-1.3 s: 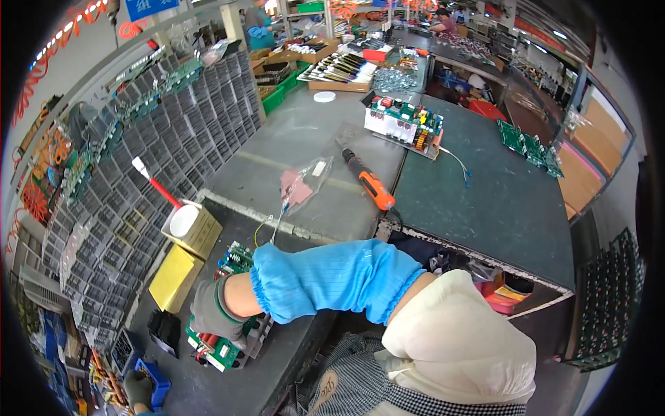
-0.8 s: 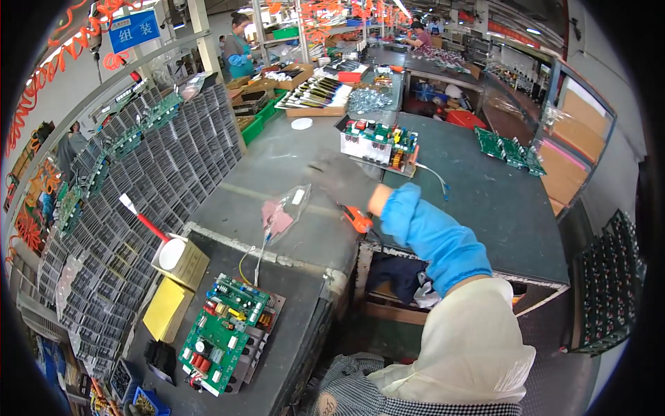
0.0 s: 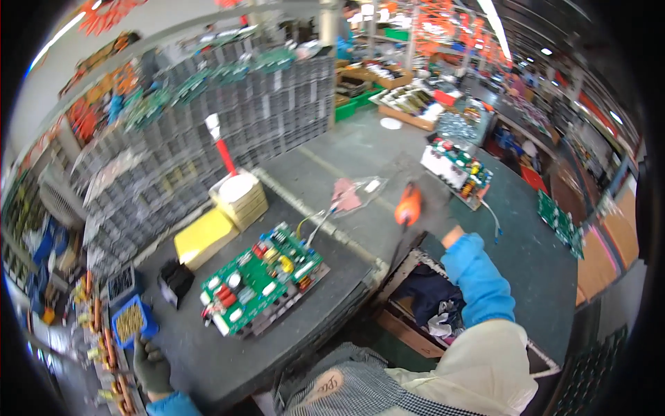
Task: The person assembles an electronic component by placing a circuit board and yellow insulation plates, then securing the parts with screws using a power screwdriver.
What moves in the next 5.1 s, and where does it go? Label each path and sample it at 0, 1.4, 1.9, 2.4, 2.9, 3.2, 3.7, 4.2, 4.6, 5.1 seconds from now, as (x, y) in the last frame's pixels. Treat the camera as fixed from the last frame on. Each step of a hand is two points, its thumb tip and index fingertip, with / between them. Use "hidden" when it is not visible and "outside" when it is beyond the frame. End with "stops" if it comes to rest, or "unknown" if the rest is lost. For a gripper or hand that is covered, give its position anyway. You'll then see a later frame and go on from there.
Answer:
orange and black power screwdriver: (408, 204) (218, 327) (268, 280) (273, 277) (301, 275) (293, 280) (287, 294) (282, 289) (274, 284) (258, 283)
black notched insulation plate: hidden hidden hidden hidden (164, 300) (172, 331) (168, 340) (144, 337) (184, 318) (196, 312)
left hand: (134, 340)/(137, 331) (220, 352)/(224, 335) (171, 284)/(162, 290) (164, 288)/(156, 291) (178, 299)/(166, 305) (182, 345)/(164, 337) (183, 353)/(164, 345) (163, 336)/(152, 331) (182, 298)/(194, 307) (201, 291)/(209, 300)
right hand: (408, 203)/(408, 188) (278, 268)/(261, 228) (343, 230)/(306, 198) (346, 234)/(304, 200) (371, 239)/(329, 201) (362, 238)/(319, 203) (362, 249)/(317, 203) (361, 246)/(312, 202) (356, 248)/(303, 196) (335, 250)/(288, 201)

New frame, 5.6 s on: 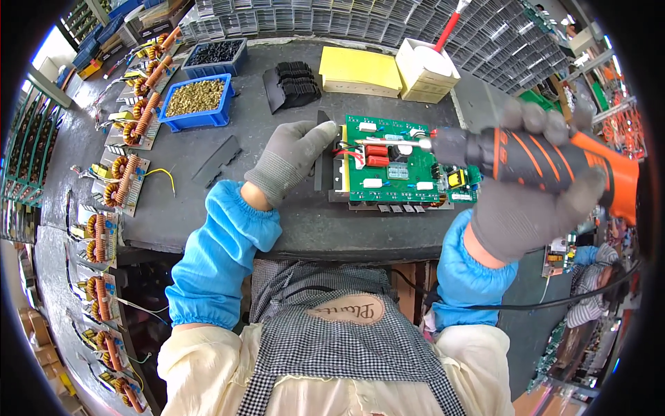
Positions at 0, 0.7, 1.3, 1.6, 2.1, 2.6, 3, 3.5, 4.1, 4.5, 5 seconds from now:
orange and black power screwdriver: (540, 162) (487, 79) (368, 15) (389, 0) (468, 43) (509, 73) (506, 84) (528, 102) (504, 121) (496, 113) (367, 63)
left hand: (331, 130)/(329, 141) (330, 127)/(331, 140) (331, 127)/(334, 140) (268, 95)/(300, 112) (236, 96)/(300, 101) (307, 152)/(306, 133) (312, 155)/(310, 137) (327, 186)/(285, 94) (336, 198)/(341, 121) (338, 204)/(338, 121) (338, 208)/(338, 124)
right hand: (598, 192)/(569, 105) (455, 56)/(459, 22) (332, 6)/(328, 20) (363, 5)/(332, 5) (497, 26)/outside (584, 88)/outside (561, 82)/outside (570, 97)/(533, 27) (511, 121)/(486, 44) (463, 114)/(456, 38) (324, 77)/(314, 74)

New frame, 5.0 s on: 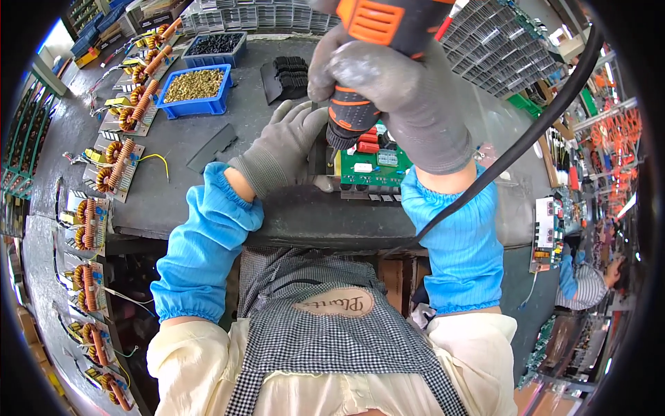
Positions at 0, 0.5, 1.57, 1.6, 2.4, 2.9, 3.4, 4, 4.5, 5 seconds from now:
orange and black power screwdriver: (374, 47) (534, 81) (486, 216) (487, 216) (499, 213) stops
green circuit board assembly with yellow wire: (384, 162) (384, 162) (384, 162) (384, 162) (395, 156) (402, 163) (407, 168) (413, 163) (433, 167) (394, 162)
black notched insulation plate: (320, 152) (337, 141) (321, 135) (321, 135) (312, 138) (315, 117) (310, 111) (304, 106) (307, 101) (310, 96)
left hand: (331, 195)/(333, 114) (334, 190)/(344, 112) (298, 199)/(284, 161) (300, 199)/(289, 163) (302, 204)/(298, 176) (295, 187)/(285, 159) (412, 126)/(396, 71) (427, 172)/(410, 115) (427, 150)/(418, 77) (308, 126)/(317, 122)
right hand: (338, 55)/(324, 55) (524, 136)/(437, 33) (490, 205)/(493, 192) (482, 203)/(485, 190) (441, 186)/(441, 181) (449, 178)/(436, 188) (465, 234)/(462, 219) (426, 192)/(448, 150) (493, 213)/(502, 178) (458, 208)/(440, 200)

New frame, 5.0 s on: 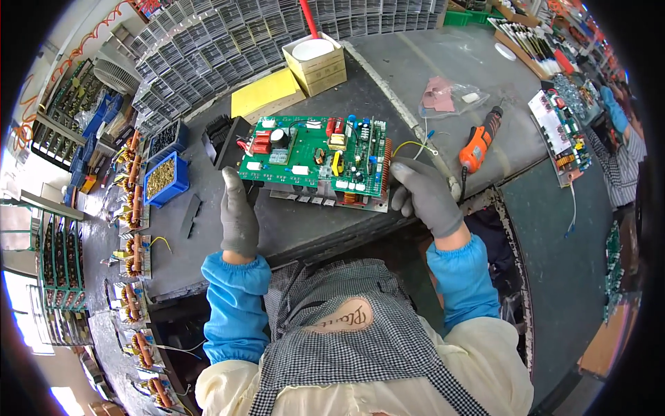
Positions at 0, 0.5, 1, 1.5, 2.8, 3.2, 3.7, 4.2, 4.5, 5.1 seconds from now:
green circuit board assembly with yellow wire: (315, 158) (290, 194) (267, 194) (279, 190) (281, 198) (297, 216) (261, 195) stops
black notched insulation plate: (233, 144) (236, 126) hidden hidden hidden hidden hidden hidden hidden hidden
left hand: (224, 172)/(246, 161) (199, 148)/(243, 145) (196, 122)/(194, 116) (297, 135)/(283, 97) (293, 136)/(279, 96) (187, 234)/(178, 206) (275, 244)/(252, 234) (262, 224)/(250, 222) stops
right hand: (401, 164)/(386, 166) (373, 246)/(344, 239) (273, 307)/(245, 276) (252, 307)/(230, 292) (270, 305)/(259, 306) (335, 271)/(311, 252) (324, 152)/(316, 143) (329, 164)/(321, 146) stops

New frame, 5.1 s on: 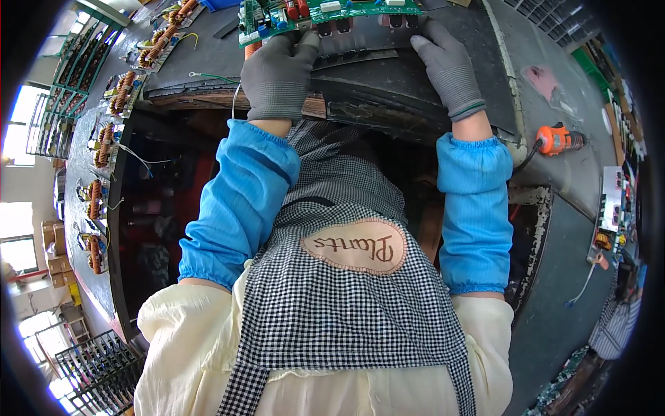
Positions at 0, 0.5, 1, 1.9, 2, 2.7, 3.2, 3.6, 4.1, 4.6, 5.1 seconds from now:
green circuit board assembly with yellow wire: (330, 19) (331, 19) (331, 21) (329, 8) (329, 4) (368, 15) (367, 28) (581, 143) (596, 219) (600, 193) (603, 198)
black notched insulation plate: hidden hidden outside outside outside outside outside (555, 37) (609, 154) (610, 132) (619, 143)
left hand: (315, 37)/(297, 40) (313, 35)/(296, 35) (243, 64)/(256, 64) (271, 79)/(293, 91) (288, 91)/(311, 102) (236, 8)/(258, 10) outside (535, 18)/(534, 45) (616, 165)/(596, 157) (543, 88)/(536, 88) (474, 121)/(486, 93)
right hand: (417, 37)/(418, 20) (414, 32)/(418, 20) (448, 59)/(453, 38) (413, 121)/(408, 83) (411, 128)/(407, 90) (409, 108)/(390, 100) (397, 79)/(374, 95) (574, 242)/(560, 227) (565, 271)/(559, 270) (586, 240)/(581, 238) (599, 271)/(592, 273)

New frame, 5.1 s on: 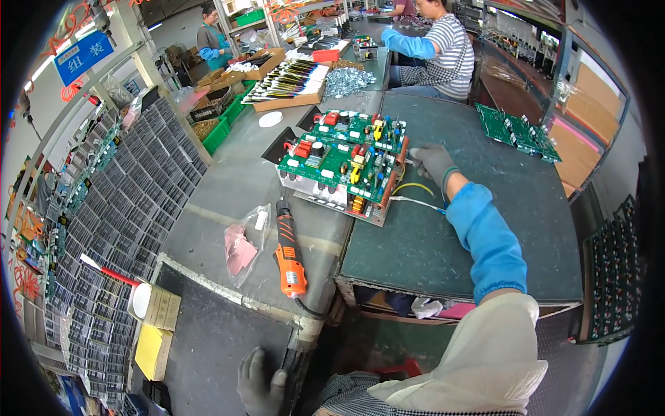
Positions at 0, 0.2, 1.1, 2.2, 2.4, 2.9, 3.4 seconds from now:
green circuit board assembly with yellow wire: (339, 172) (339, 172) (339, 172) (339, 172) (337, 168) (361, 146) (378, 117)
green circuit board assembly with heatsink: (359, 130) (359, 132) (377, 103) (346, 115) stops
black notched insulation plate: (279, 146) (279, 146) (279, 146) (279, 146) (282, 145) (315, 126) (339, 97)
left hand: (281, 373)/(257, 353) (304, 370)/(273, 345) (307, 365)/(277, 337) (309, 360)/(281, 331) (309, 357)/(284, 332) (301, 361)/(279, 336) (306, 360)/(284, 337)
right hand: (407, 152)/(410, 159) (393, 157)/(399, 164) (410, 113)/(408, 121) (410, 187)/(409, 193) (388, 185)/(390, 195) (405, 170)/(405, 169) (415, 144)/(421, 143)

